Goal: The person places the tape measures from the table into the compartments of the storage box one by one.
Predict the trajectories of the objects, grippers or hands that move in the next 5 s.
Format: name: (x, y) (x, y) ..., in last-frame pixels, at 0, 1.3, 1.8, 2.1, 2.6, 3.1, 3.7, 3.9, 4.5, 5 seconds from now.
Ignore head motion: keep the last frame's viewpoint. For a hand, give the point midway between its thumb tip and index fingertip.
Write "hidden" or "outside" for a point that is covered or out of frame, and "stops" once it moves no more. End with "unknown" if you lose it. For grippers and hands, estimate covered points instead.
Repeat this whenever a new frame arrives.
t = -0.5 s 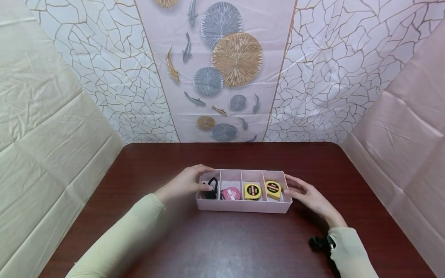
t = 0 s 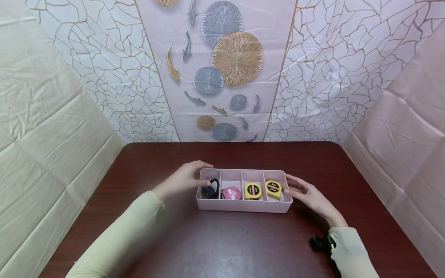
left hand: (217, 175) (214, 182) (219, 184) (220, 184) (220, 188) (222, 189) (219, 182) (217, 177) (210, 171) (207, 173)

